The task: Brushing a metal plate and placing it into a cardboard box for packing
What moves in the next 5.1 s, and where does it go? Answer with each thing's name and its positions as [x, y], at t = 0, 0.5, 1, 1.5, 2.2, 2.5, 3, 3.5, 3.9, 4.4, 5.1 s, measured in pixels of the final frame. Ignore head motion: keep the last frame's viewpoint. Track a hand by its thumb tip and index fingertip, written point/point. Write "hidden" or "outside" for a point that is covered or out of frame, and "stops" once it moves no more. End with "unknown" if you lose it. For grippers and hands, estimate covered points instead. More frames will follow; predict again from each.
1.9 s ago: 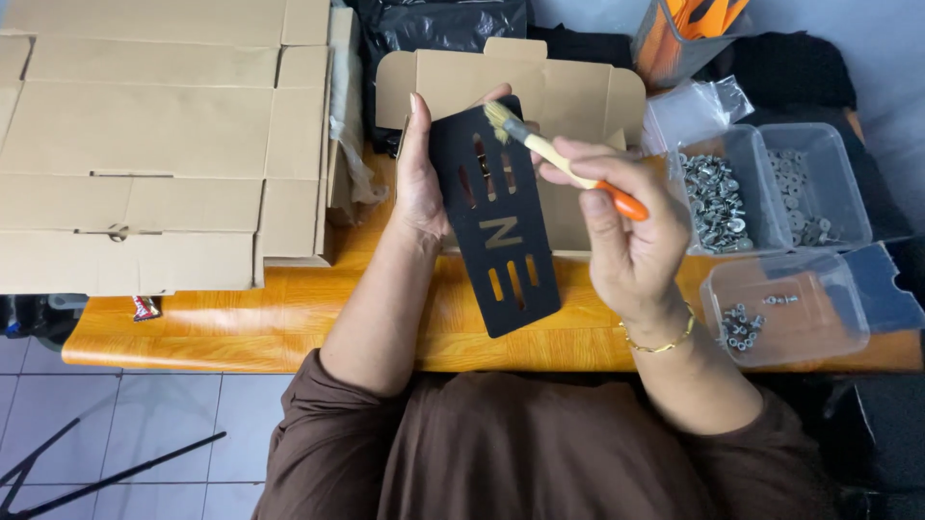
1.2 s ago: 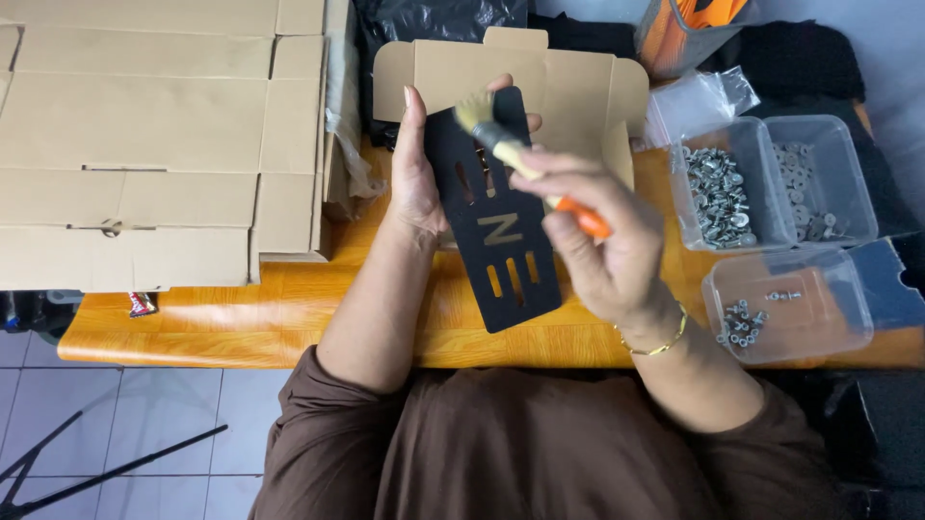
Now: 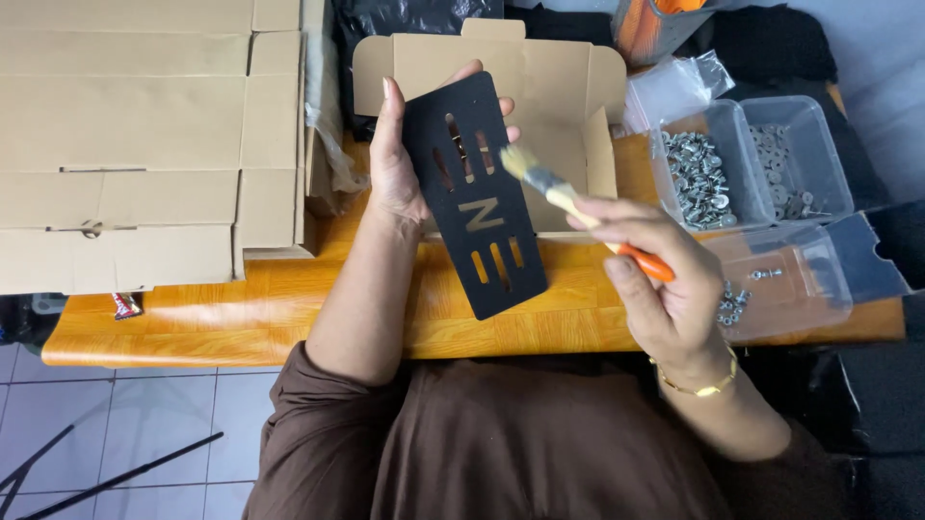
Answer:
slotted metal plate with N cutout: [476, 198] [475, 197] [473, 196] [473, 194] [476, 194] [473, 191] [453, 178] [467, 187] [474, 192] stops
paintbrush with orange-tipped handle: [582, 212] [586, 277] [592, 304] [583, 330] [587, 327] [586, 322] [646, 321] [676, 348] [591, 211] [602, 312] [588, 306]
left hand: [387, 85]/[479, 70] [389, 84]/[481, 70] [388, 82]/[479, 67] [385, 83]/[478, 66] [388, 84]/[479, 67] [385, 82]/[475, 63] [335, 84]/[439, 66] [369, 87]/[462, 57] [381, 90]/[477, 63] stops
right hand: [612, 260]/[592, 234] [609, 295]/[590, 290] [598, 320]/[608, 336] [584, 341]/[582, 339] [610, 340]/[590, 335] [582, 339]/[576, 335] [631, 322]/[624, 319] [630, 349]/[681, 367] [588, 260]/[588, 230] [569, 318]/[602, 321] [552, 310]/[578, 314]

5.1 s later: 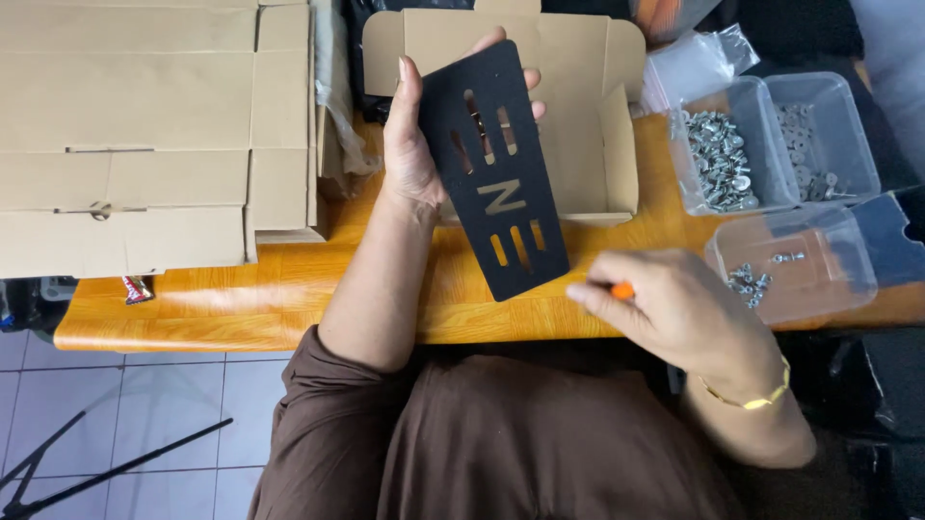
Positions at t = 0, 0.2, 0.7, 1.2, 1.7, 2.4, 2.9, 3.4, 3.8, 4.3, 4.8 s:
slotted metal plate with N cutout: [494, 175] [496, 175] [492, 175] [488, 172] [478, 165] [483, 175] [483, 174] stops
paintbrush with orange-tipped handle: [613, 289] [621, 221] [610, 287] [569, 261] [492, 229] [554, 129] [493, 127] [493, 224] [603, 226] [593, 285] [559, 176]
left hand: [401, 63]/[501, 39] [402, 64]/[502, 37] [401, 63]/[498, 37] [404, 65]/[493, 36] [373, 52]/[480, 29] [367, 54]/[494, 34] [387, 58]/[503, 37] [380, 51]/[486, 34] [388, 55]/[491, 36] stops
right hand: [575, 293]/[602, 298] [629, 245]/[621, 232] [596, 283]/[615, 300] [559, 275]/[558, 268] [487, 266]/[480, 255] [607, 181]/[552, 155] [500, 179]/[485, 150] [483, 266]/[492, 257] [598, 263]/[598, 250] [585, 298]/[581, 291] [556, 219]/[552, 207]

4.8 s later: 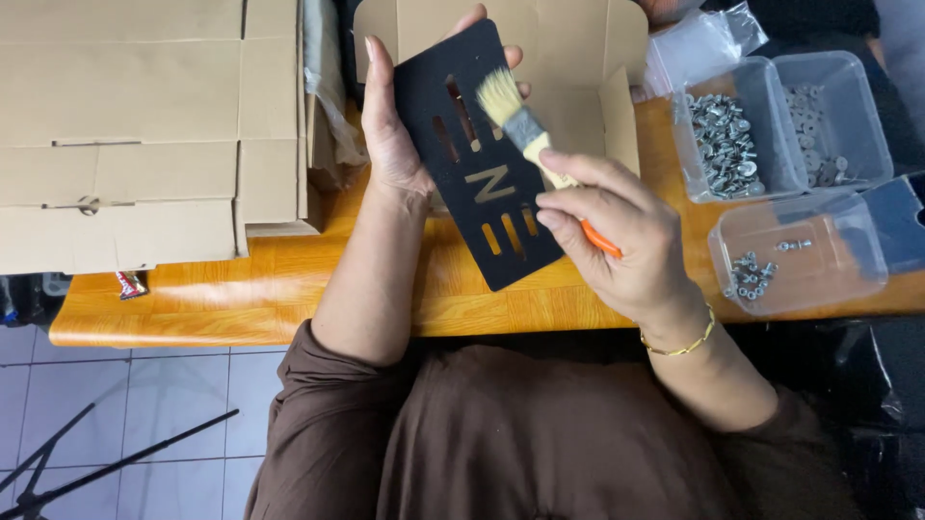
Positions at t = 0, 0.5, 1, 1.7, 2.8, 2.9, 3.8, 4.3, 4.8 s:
paintbrush with orange-tipped handle: [549, 165] [607, 241] [590, 292] [584, 272] [565, 272] [589, 215] [529, 246] [559, 236] [576, 222]
right hand: [547, 209]/[542, 197] [606, 260]/[597, 255] [575, 289]/[592, 306] [585, 278]/[574, 275] [566, 298]/[557, 287] [590, 247]/[579, 228] [506, 282]/[513, 272] [542, 272]/[543, 254] [559, 261]/[555, 234]

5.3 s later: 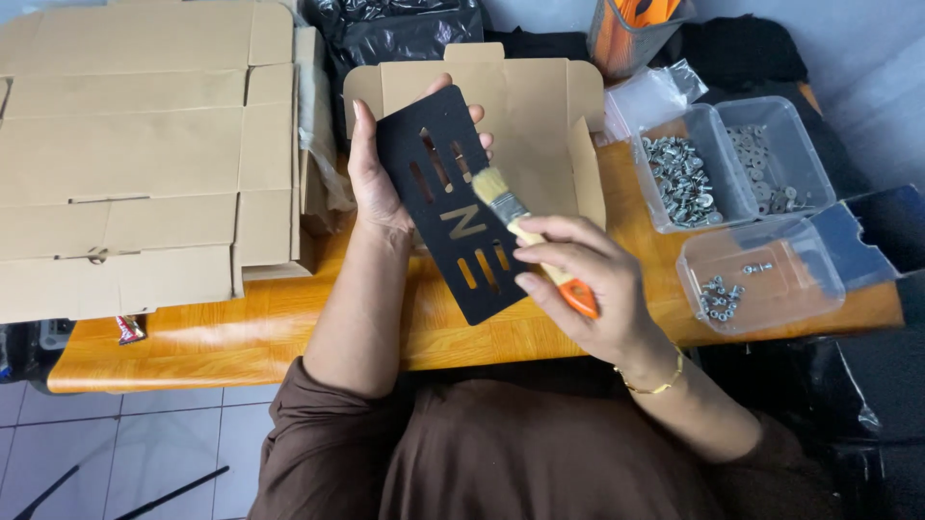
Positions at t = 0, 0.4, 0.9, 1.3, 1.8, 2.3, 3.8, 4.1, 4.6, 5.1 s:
paintbrush with orange-tipped handle: [535, 241] [554, 279] [546, 303] [511, 321] [508, 205] [544, 192] [524, 255] [474, 225] [471, 151] [476, 145]
right hand: [522, 275]/[517, 254] [543, 304]/[541, 294] [531, 325]/[533, 319] [490, 354]/[507, 349] [492, 239]/[494, 226] [532, 222]/[531, 202] [506, 274]/[506, 264] [457, 279]/[461, 249] [461, 193]/[461, 163] [473, 179]/[465, 153]

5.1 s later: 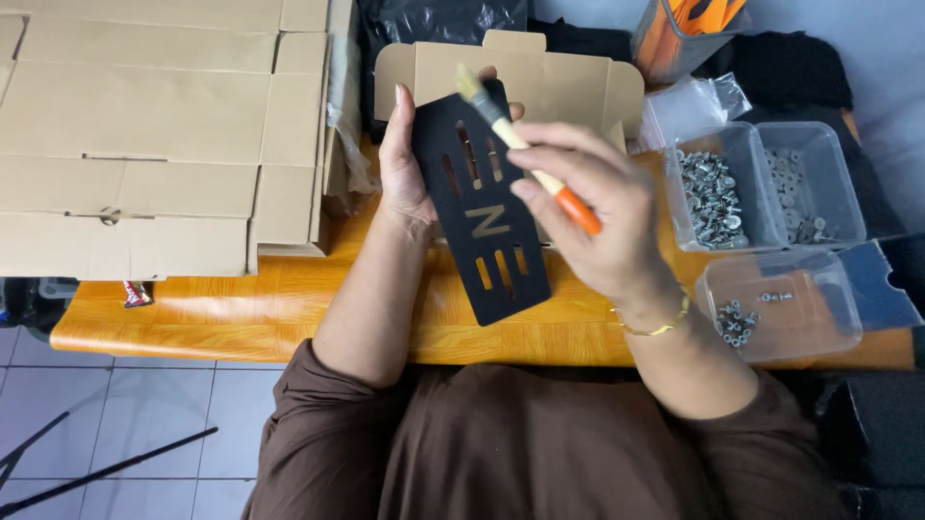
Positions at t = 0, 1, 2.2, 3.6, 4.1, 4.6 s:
paintbrush with orange-tipped handle: [526, 150] [474, 209] [518, 245] [599, 309] [559, 302] [543, 264]
right hand: [518, 185]/[514, 157] [467, 243]/[458, 223] [511, 267]/[504, 252] [598, 338]/[585, 322] [564, 335]/[552, 329] [539, 304]/[527, 287]

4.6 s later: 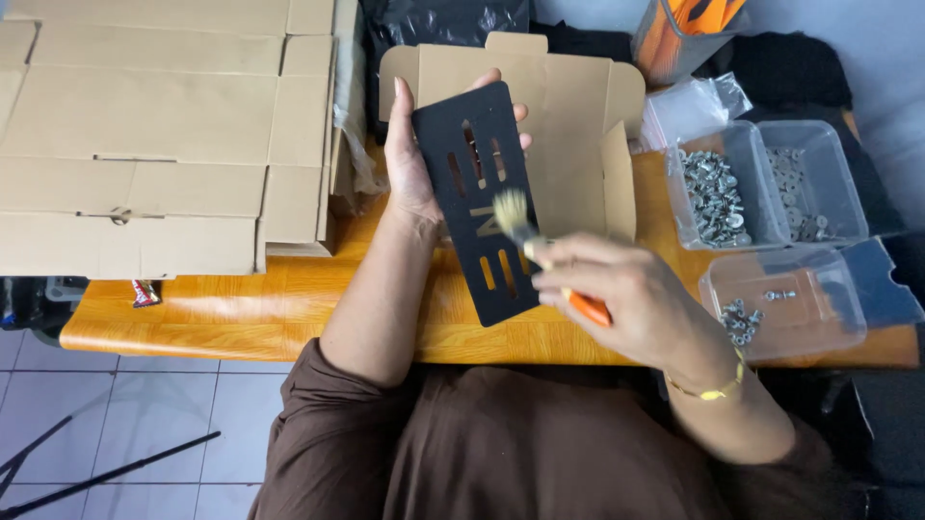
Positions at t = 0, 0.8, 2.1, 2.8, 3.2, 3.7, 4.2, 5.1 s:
slotted metal plate with N cutout: [480, 205] [483, 203] [490, 197] [598, 266] [595, 297] [547, 286] [516, 274] [518, 270]
paintbrush with orange-tipped handle: [549, 260] [538, 210] [615, 349] [682, 323] [656, 352] [608, 347] [687, 324] [687, 328]
left hand: [394, 83]/[498, 77] [393, 83]/[498, 75] [416, 95]/[490, 71] [546, 162]/[627, 141] [590, 331]/[520, 168] [564, 377]/[454, 212] [398, 252]/[457, 165] [398, 237]/[455, 168]
right hand: [545, 300]/[533, 283] [536, 244]/[524, 225] [617, 368]/[606, 367] [637, 306]/[656, 314] [637, 320]/[643, 324] [587, 319]/[601, 329] [681, 301]/[675, 275] [692, 318]/[692, 322]

